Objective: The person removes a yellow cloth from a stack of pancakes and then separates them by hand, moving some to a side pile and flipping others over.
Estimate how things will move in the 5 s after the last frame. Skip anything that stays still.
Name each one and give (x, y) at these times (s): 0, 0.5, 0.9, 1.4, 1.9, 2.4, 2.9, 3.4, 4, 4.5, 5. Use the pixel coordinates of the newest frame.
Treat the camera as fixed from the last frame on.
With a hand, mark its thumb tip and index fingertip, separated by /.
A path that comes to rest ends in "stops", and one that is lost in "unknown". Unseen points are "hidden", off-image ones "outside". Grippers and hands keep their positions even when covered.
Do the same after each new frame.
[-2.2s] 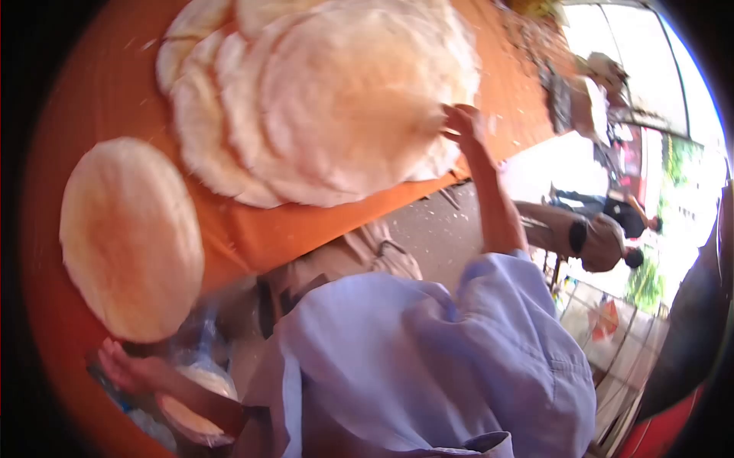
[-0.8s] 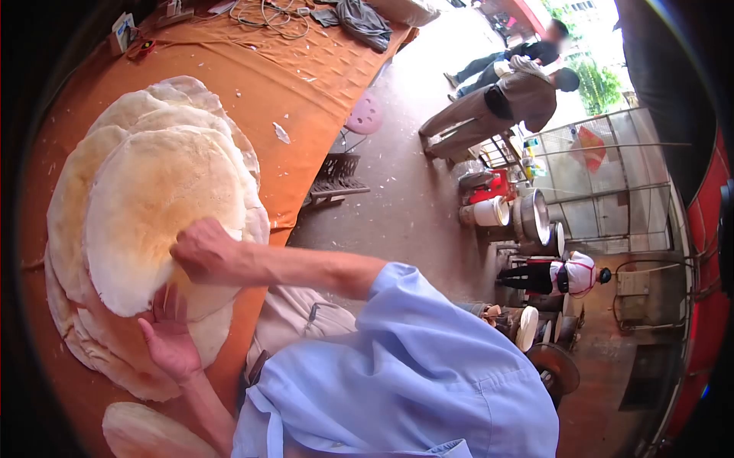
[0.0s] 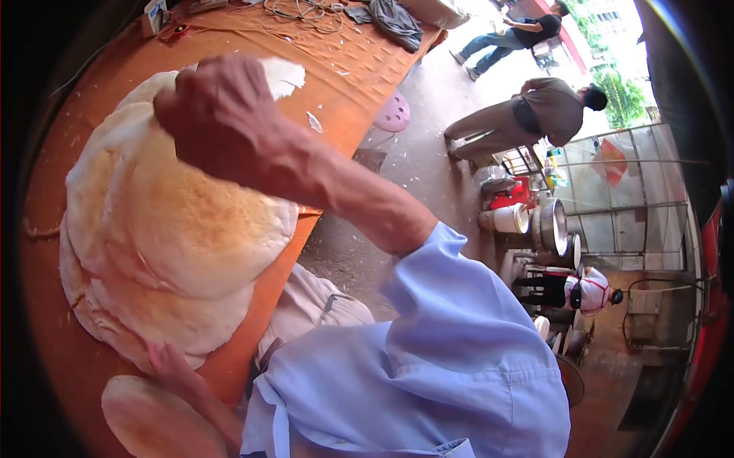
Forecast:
bunch of thin round pancakes: (183, 126) (154, 143) (175, 183) (175, 216) (176, 228) (176, 207) (182, 261) (136, 254) (143, 244) (147, 237) (195, 225)
left hand: (166, 342)/(152, 342) (175, 346)/(169, 341) (182, 370)/(177, 365) (187, 369)/(190, 356) (188, 357)/(189, 351) (186, 345)/(186, 332) (179, 366)/(177, 339) (185, 347)/(177, 328) (181, 350)/(180, 330) (204, 330)/(207, 322) (211, 308)/(210, 301)
right hand: (193, 147)/(195, 133) (201, 158)/(203, 151) (222, 190)/(226, 190) (218, 247)/(221, 242) (213, 268)/(216, 265) (187, 257)/(187, 248) (213, 314)/(214, 310) (147, 274)/(151, 265) (149, 250)/(151, 244) (135, 189)/(136, 176) (256, 240)/(250, 240)

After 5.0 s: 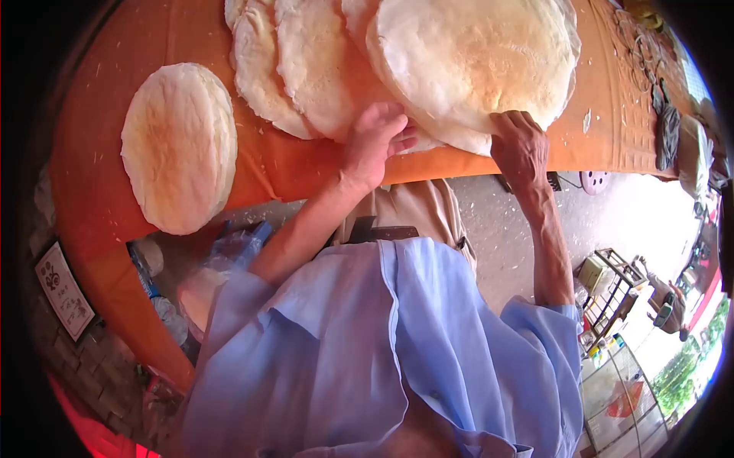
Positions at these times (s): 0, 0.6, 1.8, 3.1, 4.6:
bunch of thin round pancakes: (473, 55) (468, 46) (449, 45) (453, 70) (414, 54)
left hand: (401, 115)/(402, 110) (412, 104)/(421, 96) (387, 81)/(404, 76) (294, 121)/(320, 114) (315, 97)/(316, 92)
right hand: (500, 128)/(498, 122) (537, 109)/(527, 92) (428, 96)/(430, 66) (397, 129)/(401, 132) (500, 89)/(495, 108)

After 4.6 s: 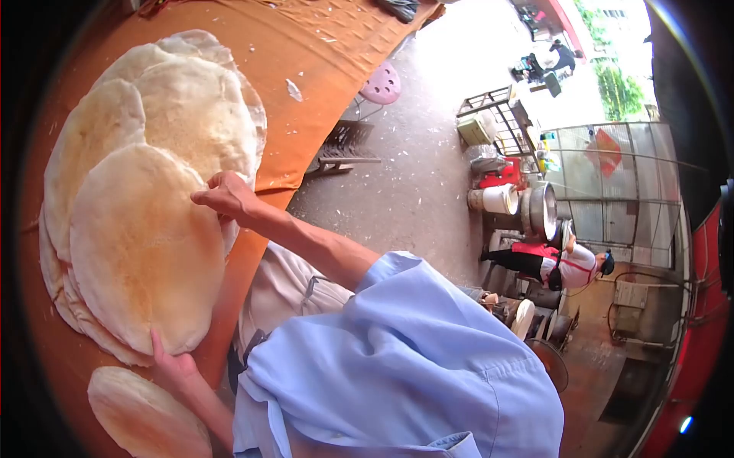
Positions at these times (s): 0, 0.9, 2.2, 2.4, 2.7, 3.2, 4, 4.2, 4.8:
bunch of thin round pancakes: (147, 246) (154, 251) (74, 265) (87, 215) (99, 203) (89, 219) (98, 214) (100, 211) (112, 194)
left hand: (151, 330)/(151, 320) (150, 338)/(149, 325) (141, 358)/(138, 353) (141, 339)/(139, 333) (146, 324)/(144, 317) (146, 326)/(145, 319) (148, 331)/(147, 324) (149, 333)/(147, 324) (156, 341)/(154, 332)
right hand: (195, 198)/(211, 206) (185, 215)/(184, 206) unknown

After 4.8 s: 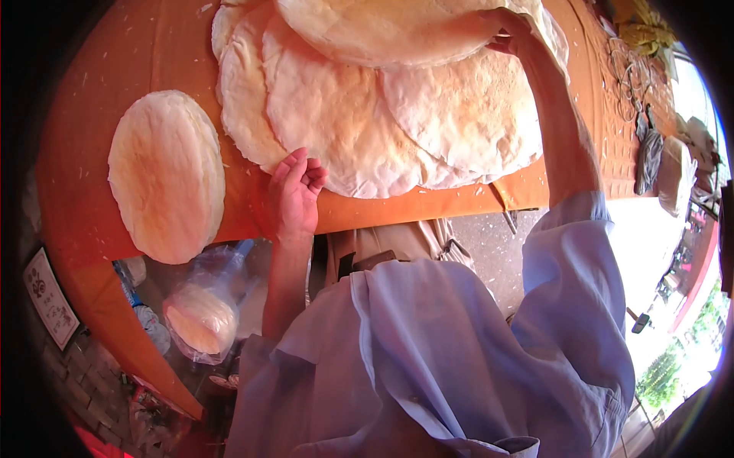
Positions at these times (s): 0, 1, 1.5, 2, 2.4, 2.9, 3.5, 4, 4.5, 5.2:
bunch of thin round pancakes: (392, 23) (383, 19) (402, 80) (404, 80) (218, 113) (170, 193) (168, 188) (163, 177) stops
bunch of thin round pancakes: hidden hidden hidden hidden hidden (357, 101) (357, 101) (436, 82) (532, 48) (428, 91)
left hand: (299, 160)/(303, 150) (306, 155)/(312, 148) (261, 113)/(307, 82) (325, 104)/(321, 100) (120, 208)/(118, 197) (139, 261)/(140, 255) (138, 258)/(142, 242) (169, 234)/(169, 221) (358, 151)/(367, 147) (345, 111)/(371, 94)
right hand: (484, 10)/(487, 18) outside (506, 106)/(499, 94) (509, 98)/(507, 90) outside (167, 146)/(177, 124) (170, 130)/(181, 101) (436, 157)/(441, 127) (594, 90)/(594, 86) (425, 154)/(432, 137)

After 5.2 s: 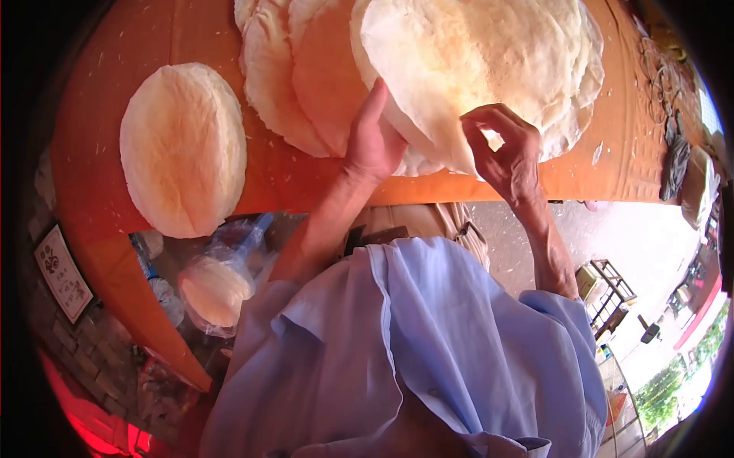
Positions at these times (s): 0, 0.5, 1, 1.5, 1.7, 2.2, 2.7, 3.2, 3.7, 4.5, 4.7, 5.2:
bunch of thin round pancakes: (470, 63) (556, 61) (624, 84) (450, 57) (434, 63) (615, 6) outside outside (491, 2) outside outside (409, 54)
left hand: (377, 81)/(405, 67) (396, 90)/(419, 83) (375, 89)/(397, 81) (363, 100)/(393, 95) (380, 110)/(399, 109) (402, 50)/(420, 49) (416, 24)/(420, 22) (418, 13)/(415, 13) (426, 32)/(422, 34) (393, 93)/(397, 89) (333, 136)/(334, 128) (325, 144)/(332, 148)
right hand: (460, 132)/(468, 115) (575, 101)/(575, 98) (682, 90)/(678, 70) (422, 124)/(422, 123) (414, 161)/(403, 126) unknown

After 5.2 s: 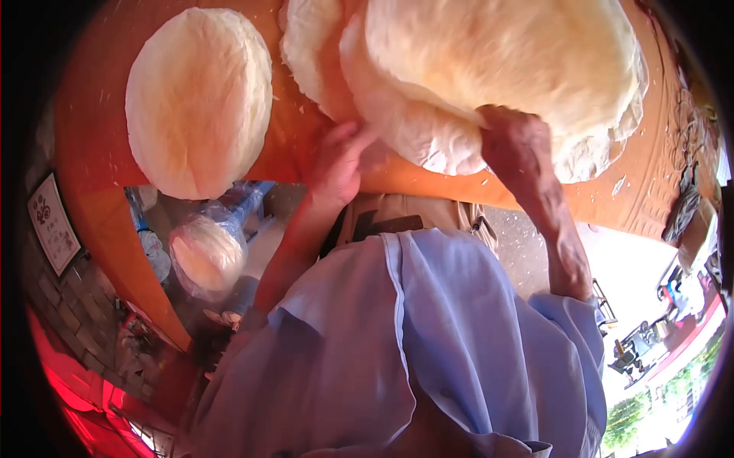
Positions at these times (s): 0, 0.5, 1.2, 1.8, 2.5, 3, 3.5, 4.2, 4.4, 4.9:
bunch of thin round pancakes: (499, 57) (462, 85) (622, 53) (618, 72) (586, 17) (579, 21) (588, 54) (454, 99) (458, 91) (444, 95)
left hand: (369, 123)/(376, 128) (398, 125)/(421, 123) (379, 109)/(385, 100) (493, 36)/(477, 29) (497, 16)/(492, 12) (527, 3)/outside (466, 93)/(474, 86) (350, 94)/(351, 77) (362, 74)/(349, 64) (332, 95)/(330, 76)
right hand: (495, 125)/(485, 116) (433, 153)/(443, 123) (612, 83)/(607, 68) unknown

